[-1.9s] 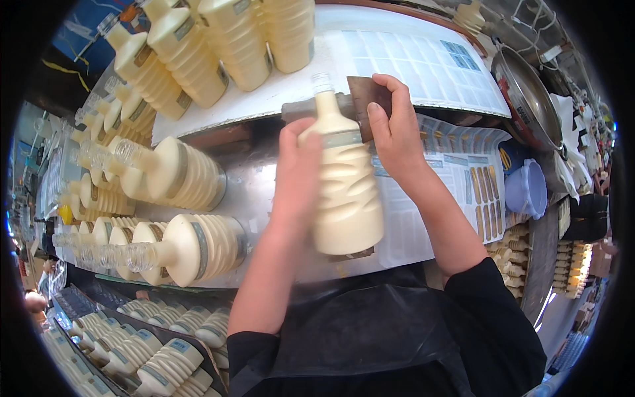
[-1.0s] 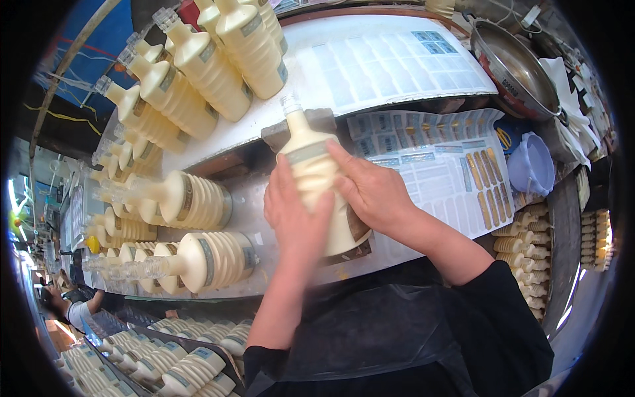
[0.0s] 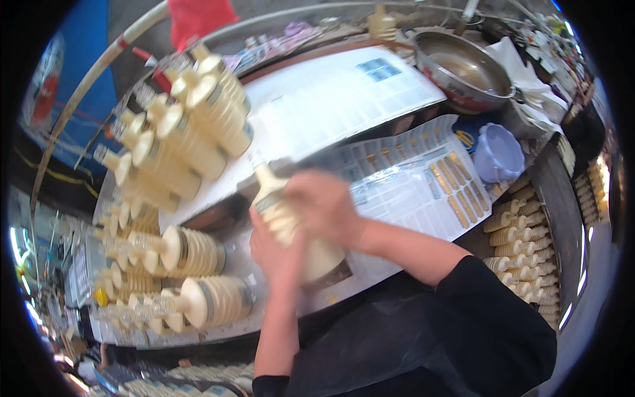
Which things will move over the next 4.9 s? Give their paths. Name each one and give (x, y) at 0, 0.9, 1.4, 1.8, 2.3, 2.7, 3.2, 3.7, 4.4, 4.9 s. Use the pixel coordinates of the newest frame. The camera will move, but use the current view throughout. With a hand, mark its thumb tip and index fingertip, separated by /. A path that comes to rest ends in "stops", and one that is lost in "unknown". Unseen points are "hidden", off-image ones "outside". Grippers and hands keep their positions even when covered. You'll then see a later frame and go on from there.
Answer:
flat brown scraper: (332, 143) (393, 107) (386, 166) (368, 253) (372, 266) (361, 281) (362, 279) (362, 280) (349, 239) (310, 287)
blue barcode label: (386, 74) (376, 75) (385, 110) (311, 251) (306, 270) stops
left hand: (302, 232)/(252, 209) (306, 258)/(265, 233) (303, 255)/(259, 234) (300, 262)/(270, 238) (308, 260)/(270, 239) (309, 260)/(268, 239) (307, 262)/(267, 239) (309, 263)/(268, 240) (316, 263)/(269, 238) (291, 259)/(272, 238)
right hand: (293, 198)/(291, 188) (386, 87)/(385, 87) (396, 124)/(391, 114) (349, 230)/(335, 229) (347, 247)/(332, 232) (324, 259)/(330, 218) (325, 256)/(330, 217) (325, 258)/(329, 217) (331, 232)/(327, 214) (331, 284)/(324, 280)

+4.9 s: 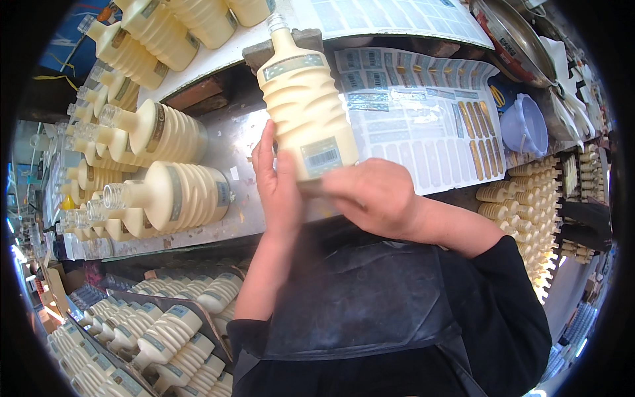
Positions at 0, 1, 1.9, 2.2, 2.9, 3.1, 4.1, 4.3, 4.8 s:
cream ribbed bottle: (307, 111) (307, 111) (302, 114) (294, 116) (216, 114) (198, 126) stops
flat brown scraper: (313, 188) hidden (327, 154) (367, 150) (424, 145) (451, 186) hidden hidden (523, 265)
cream ribbed bottle: hidden hidden hidden hidden hidden hidden (476, 234) (474, 233) (519, 241)
left hand: (290, 152)/(270, 124) (257, 137)/(271, 121) (282, 34)/(263, 19) (262, 36)/(238, 26) (145, 74)/(131, 86) (143, 89)/(127, 108) outside/(167, 12) outside (487, 184)/(500, 155)
right hand: (340, 189)/(334, 181) (306, 208)/(291, 197) (329, 196)/(321, 187) (322, 224)/(311, 212) (433, 144)/(424, 124) (456, 169)/(447, 166) (483, 235)/(486, 238) (478, 233)/(476, 236) (529, 239)/(528, 232)

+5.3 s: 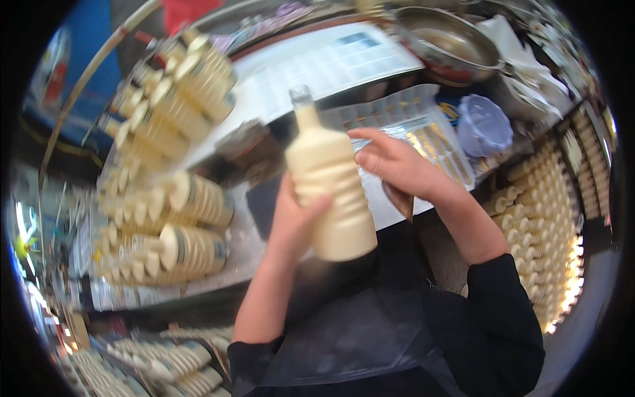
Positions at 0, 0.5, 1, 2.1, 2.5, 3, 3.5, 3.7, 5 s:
flat brown scraper: (400, 200) (326, 215) (454, 66) (387, 140) (321, 201) (350, 219) (425, 214) (420, 216) (362, 233)
cream ribbed bottle: (328, 189) (262, 185) (266, 186) (262, 183) (259, 184) (265, 189) (261, 187) (262, 188) (250, 181)
long grey-blue label strip: (433, 168) (433, 168) (433, 168) (433, 168) (433, 168) (433, 168) (410, 156) (406, 164) (324, 184)
left hand: (332, 197)/(314, 165) (271, 184)/(252, 169) (268, 205)/(240, 179) (272, 195)/(243, 172) (244, 171)/(246, 160) (237, 180)/(240, 172) (244, 189)/(233, 174) (246, 189)/(235, 176) (313, 194)/(306, 183)
right hand: (361, 156)/(355, 135) (285, 194)/(284, 175) (447, 36)/(452, 36) (336, 124)/(338, 126) (276, 182)/(288, 156) (326, 187)/(326, 172) (422, 182)/(418, 168) (419, 195)/(414, 179) (326, 185)/(315, 181)

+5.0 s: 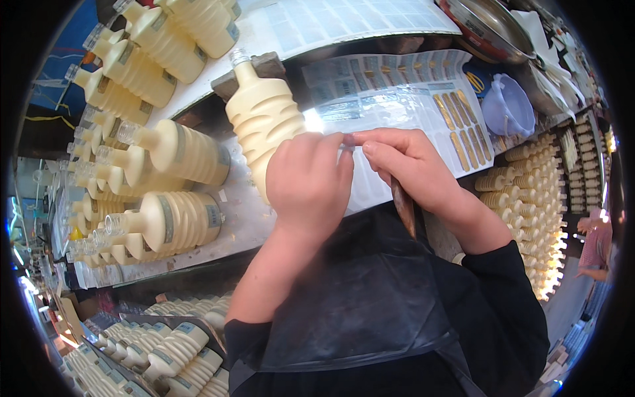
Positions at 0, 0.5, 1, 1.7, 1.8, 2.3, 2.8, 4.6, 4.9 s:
flat brown scraper: (403, 206) (335, 153) (322, 131) (339, 113) (335, 122) (324, 132) (327, 127) (340, 142) (327, 131)
long grey-blue label strip: (348, 141) (260, 111) (258, 106) (268, 105) stops
left hand: (344, 152)/(341, 138) (248, 118)/(248, 118) (235, 110)/(231, 109) (237, 113)/(235, 106) (239, 113)/(235, 106) (238, 112)/(237, 105) (233, 114)/(234, 106) (266, 120)/(238, 111) (237, 109)/(238, 102)
right hand: (365, 144)/(346, 137) (282, 111)/(285, 117) (280, 96)/(290, 96) (297, 78)/(302, 83) (293, 81)/(297, 86) (281, 90)/(289, 90) (284, 85)/(282, 89) (308, 99)/(299, 94) (285, 83)/(286, 85)

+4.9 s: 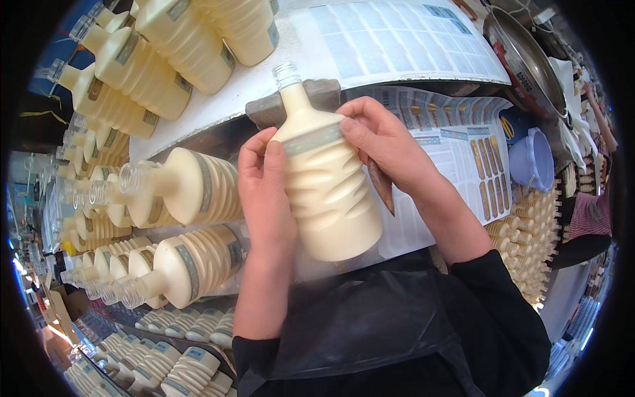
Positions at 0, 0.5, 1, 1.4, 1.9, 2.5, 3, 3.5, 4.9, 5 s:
flat brown scraper: (381, 186) (378, 188) (313, 91) (345, 93) (277, 90) (319, 96) (350, 86) (331, 97) (353, 132) (357, 118)
long grey-blue label strip: (313, 140) (311, 142) (300, 146) (316, 141) (317, 140) (318, 139) (315, 142) (312, 140) (303, 138) (304, 138)
left hand: (276, 143)/(274, 130) (272, 142)/(273, 132) (274, 143)/(276, 132) (278, 148)/(276, 133) (261, 151)/(282, 127) (291, 141)/(284, 129) (279, 144)/(274, 132) (274, 144)/(279, 129) (323, 190)/(268, 143) (326, 191)/(265, 147)
right hand: (340, 120)/(336, 118) (336, 123)/(335, 118) (318, 90)/(325, 58) (353, 85)/(356, 60) (297, 102)/(284, 68) (328, 93)/(324, 59) (359, 87)/(355, 55) (342, 88)/(334, 60) (360, 129)/(352, 99) (362, 124)/(356, 99)

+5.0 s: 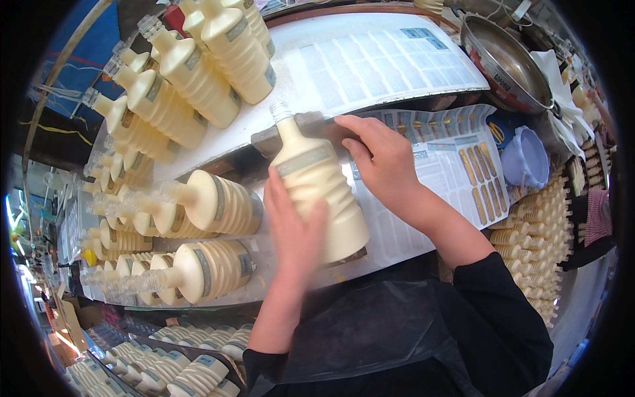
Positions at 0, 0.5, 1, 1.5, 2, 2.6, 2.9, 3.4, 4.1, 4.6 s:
flat brown scraper: (339, 139) (398, 133) (447, 79) (440, 79) (459, 128) (465, 165) (456, 235) (376, 250) (383, 256) (373, 258)
blue barcode label: (438, 44) (438, 44) (438, 44) (436, 41) (456, 73) (447, 124) (418, 222) (332, 244) (339, 243) (337, 240)
left hand: (322, 204)/(269, 168) (324, 215)/(269, 179) (327, 226)/(271, 187) (322, 222)/(269, 185) (320, 221)/(271, 183) (336, 234)/(321, 204) (382, 199)/(377, 188) (303, 238)/(310, 236) (324, 233)/(293, 212) (321, 233)/(293, 213)
right hand: (344, 143)/(337, 124) (384, 91)/(379, 103) (443, 54)/(444, 56) (438, 52)/(436, 55) (458, 93)/(450, 81) (438, 119)/(429, 119) (412, 200)/(396, 193) (358, 224)/(343, 223) (354, 215)/(354, 188) (341, 224)/(353, 187)

